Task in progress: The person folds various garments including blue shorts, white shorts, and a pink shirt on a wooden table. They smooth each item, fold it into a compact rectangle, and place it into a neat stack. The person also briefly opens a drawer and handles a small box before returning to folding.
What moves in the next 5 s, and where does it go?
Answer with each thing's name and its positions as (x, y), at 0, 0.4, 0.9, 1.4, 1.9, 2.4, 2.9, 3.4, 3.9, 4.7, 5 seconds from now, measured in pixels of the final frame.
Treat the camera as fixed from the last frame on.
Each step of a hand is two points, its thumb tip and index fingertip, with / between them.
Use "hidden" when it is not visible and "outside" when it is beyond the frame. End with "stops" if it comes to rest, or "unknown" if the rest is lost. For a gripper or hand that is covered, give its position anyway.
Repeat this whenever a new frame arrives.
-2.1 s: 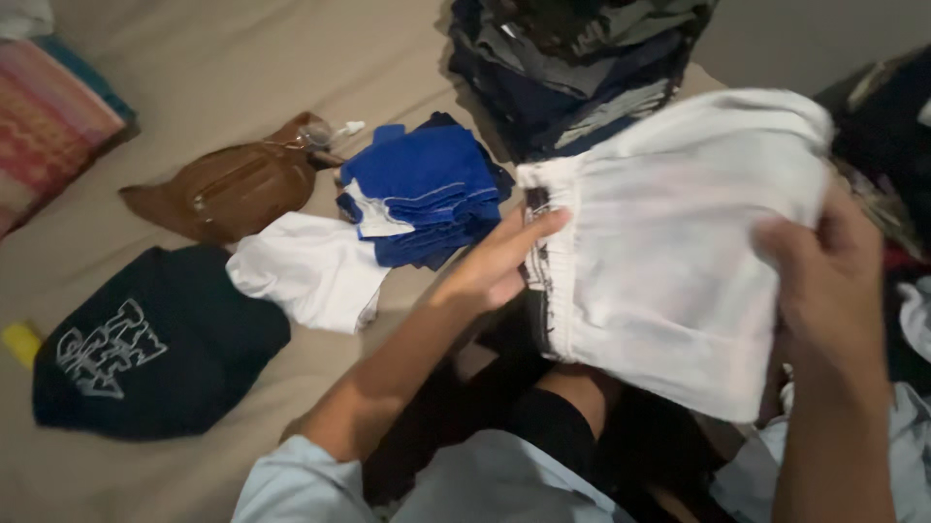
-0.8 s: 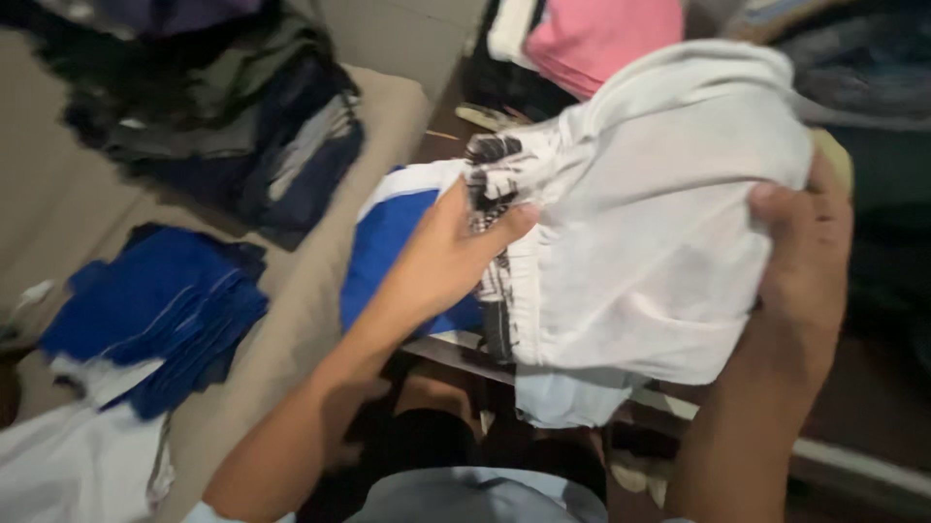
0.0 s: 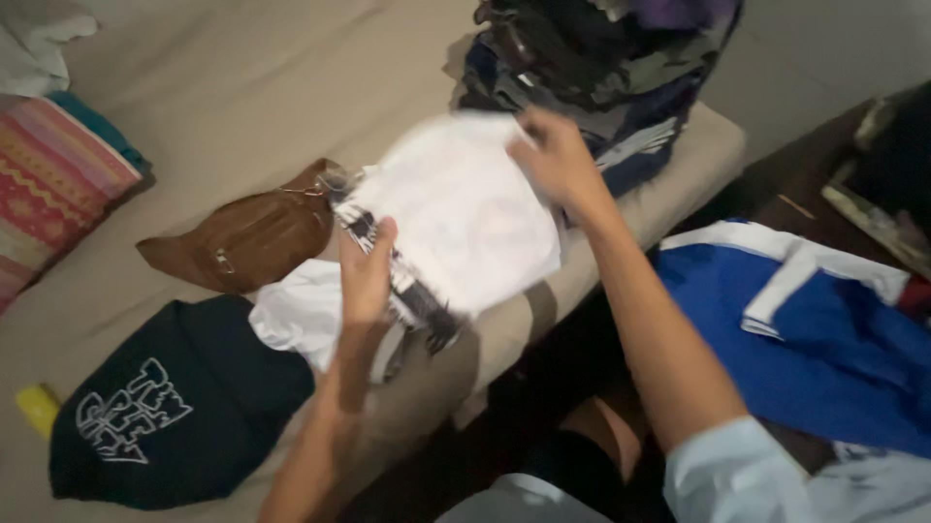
folded white and patterned shorts: (454, 225) (416, 218) (424, 208) (424, 206) (406, 225) (302, 321) (291, 322) stops
folded blue shorts with white pattern: (444, 227) (444, 227) (444, 227) (444, 227) (444, 227) (444, 227) (427, 215) (425, 226) (419, 207) (417, 211) (426, 212)
left hand: (389, 224)/(366, 202) (398, 248)/(387, 249) (413, 242)/(403, 241) (396, 256)/(406, 247) (372, 250)/(359, 249) (293, 373)/(277, 368) (313, 441)/(300, 430) (403, 292)/(390, 257) (407, 300)/(395, 261) stops
right hand: (514, 149)/(515, 145) (482, 214)/(495, 220) (478, 203)/(493, 181) (479, 197)/(489, 193) (446, 224)/(448, 197) (355, 312)/(372, 273) (479, 219)/(493, 210) (462, 231)/(494, 210) (434, 236)/(436, 207) (447, 228)/(438, 191) (452, 214)/(486, 195)

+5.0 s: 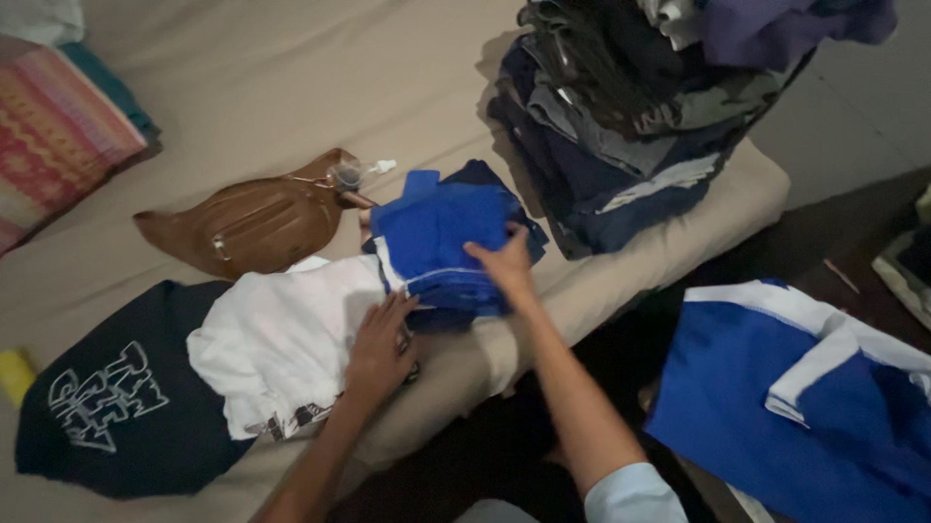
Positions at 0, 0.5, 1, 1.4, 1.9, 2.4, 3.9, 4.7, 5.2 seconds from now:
folded blue shorts with white pattern: (444, 244) (434, 256) (304, 298) (316, 344) (332, 324) stops
blue shorts with white band: (800, 404) (800, 404) (800, 404) (800, 404) (800, 404) (915, 452) (858, 435) (839, 428) (813, 402)
left hand: (415, 341)/(412, 297) (372, 285)/(373, 260) (255, 317)/(247, 298) (268, 346)/(249, 351) (386, 319)/(369, 287) (700, 468)/(737, 440) (815, 338)/(836, 335) (788, 390)/(808, 370) (736, 277)/(738, 263)
right hand: (470, 246)/(507, 227) (433, 260)/(451, 226) (353, 275)/(354, 266) (372, 319)/(380, 306) (580, 408)/(569, 385) (778, 413)/(811, 377) (914, 469)/(918, 455) outside outside

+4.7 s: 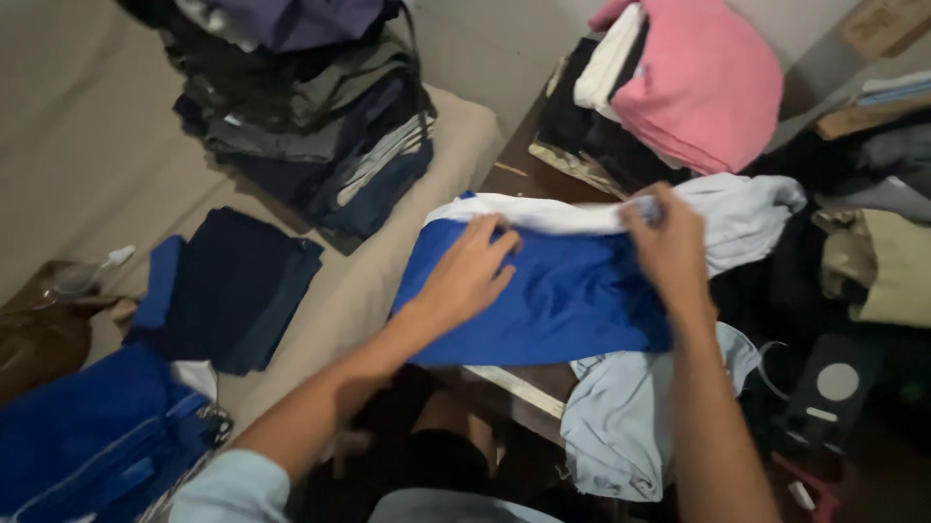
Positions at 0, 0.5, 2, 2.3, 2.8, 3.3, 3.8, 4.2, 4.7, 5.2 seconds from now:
blue shorts with white band: (538, 283) (548, 267) (506, 283) (507, 298) (547, 286) (528, 278) (517, 277) (520, 274) (535, 284) (547, 284)
left hand: (509, 273)/(510, 250) (462, 201)/(461, 188) (440, 206)/(439, 210) (435, 221)/(437, 227) (422, 244)/(428, 236) (394, 243)/(406, 232) (392, 240)/(402, 230) (413, 223)/(425, 220) (469, 194)/(482, 193) (557, 175)/(548, 185)
right hand: (626, 213)/(639, 206) (652, 203)/(662, 199) (624, 325)/(676, 286) (541, 325)/(558, 266) (444, 402)/(398, 356) (444, 394)/(402, 350) (453, 388)/(430, 342) (476, 384)/(451, 334) (526, 379)/(512, 347) (634, 325)/(633, 304)

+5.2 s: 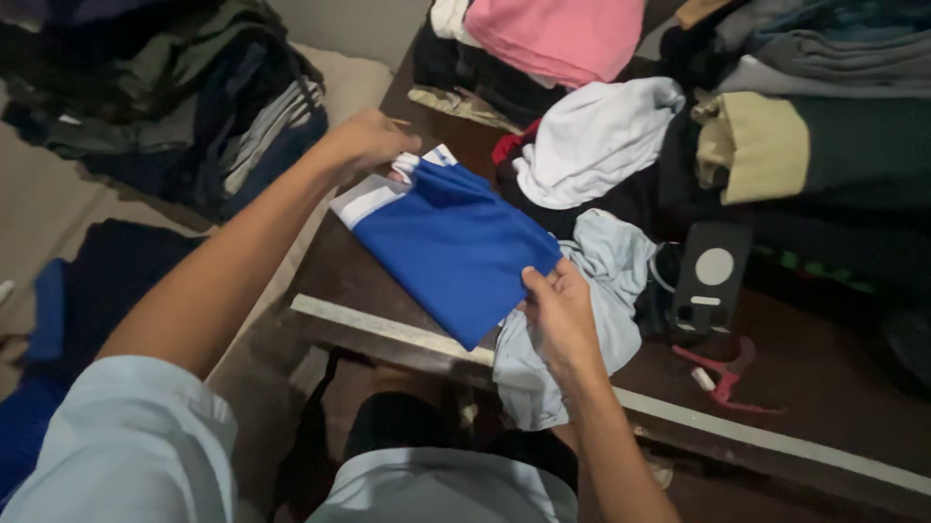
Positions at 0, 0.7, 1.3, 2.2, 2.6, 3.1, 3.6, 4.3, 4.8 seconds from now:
blue shorts with white band: (451, 247) (405, 263) (406, 270) (408, 262) (408, 262) (408, 262) (403, 273) (377, 264) (352, 292)
left hand: (422, 135)/(420, 148) (342, 202)/(335, 191) (313, 221)/(303, 203) (355, 241)/(337, 185) (382, 302)/(358, 238) (367, 314)/(342, 258) (340, 291)/(298, 243) (329, 285)/(297, 254) (306, 306)/(273, 269)
right hand: (526, 268)/(523, 247) (485, 245)/(485, 234) (482, 224)/(501, 221) (421, 292)/(453, 224) (419, 294)/(444, 224) (434, 286)/(443, 226) (463, 265)/(491, 226) (438, 259)/(472, 219) (455, 286)/(468, 226)

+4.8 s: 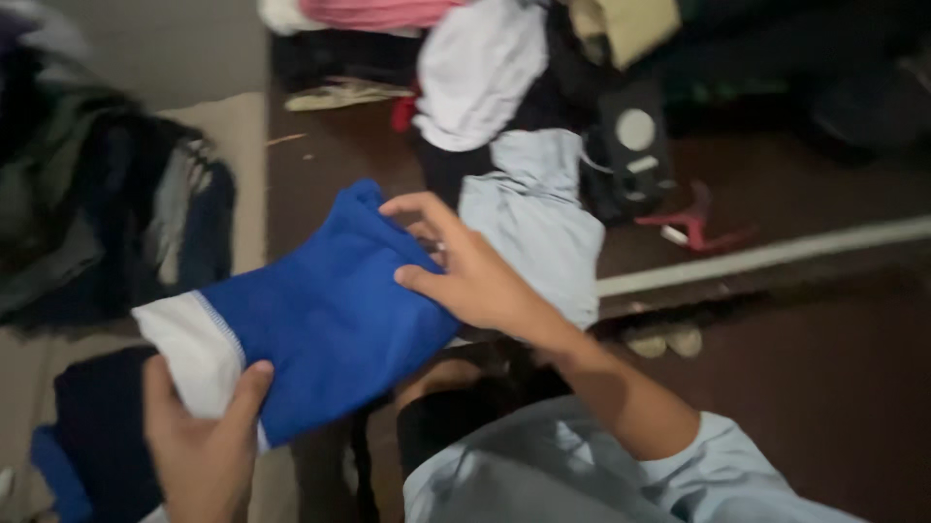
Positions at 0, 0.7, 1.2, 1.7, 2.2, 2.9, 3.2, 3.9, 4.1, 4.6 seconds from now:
blue shorts with white band: (305, 331) (930, 175) outside stops
red clamp-style capo: (692, 225) (692, 225) (692, 225) (735, 204) (922, 282) outside outside outside outside outside
left hand: (266, 366)/(214, 345) (881, 227)/(878, 140) (873, 206)/(900, 128) (836, 206)/(824, 188) outside outside outside outside outside (924, 311)/outside
right hand: (402, 280)/(388, 217) outside outside outside/(908, 263) outside/(912, 276) outside outside outside outside outside

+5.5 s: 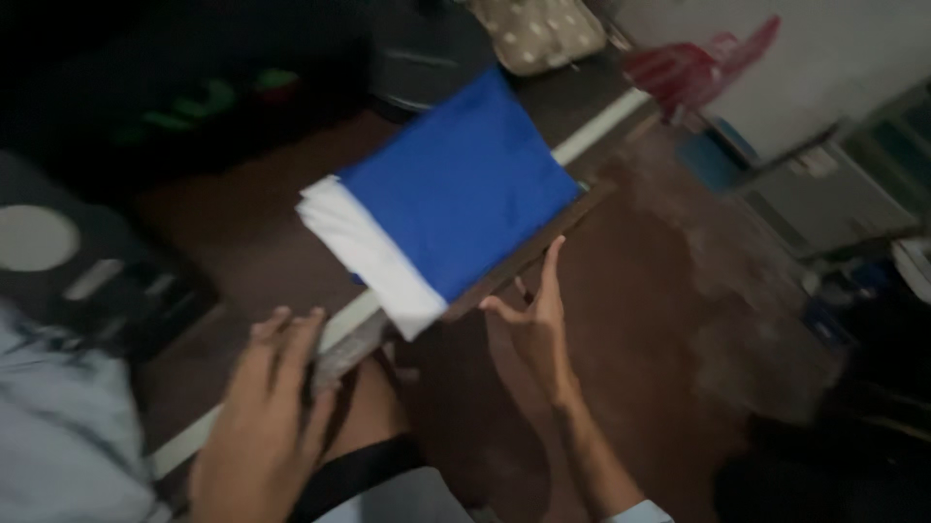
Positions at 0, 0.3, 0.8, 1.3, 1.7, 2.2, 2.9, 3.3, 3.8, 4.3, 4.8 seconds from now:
left hand: (330, 387)/(314, 305) (328, 380)/(323, 344) outside outside outside outside outside outside unknown
right hand: (480, 302)/(559, 235) (473, 280)/(543, 221) outside outside outside outside unknown

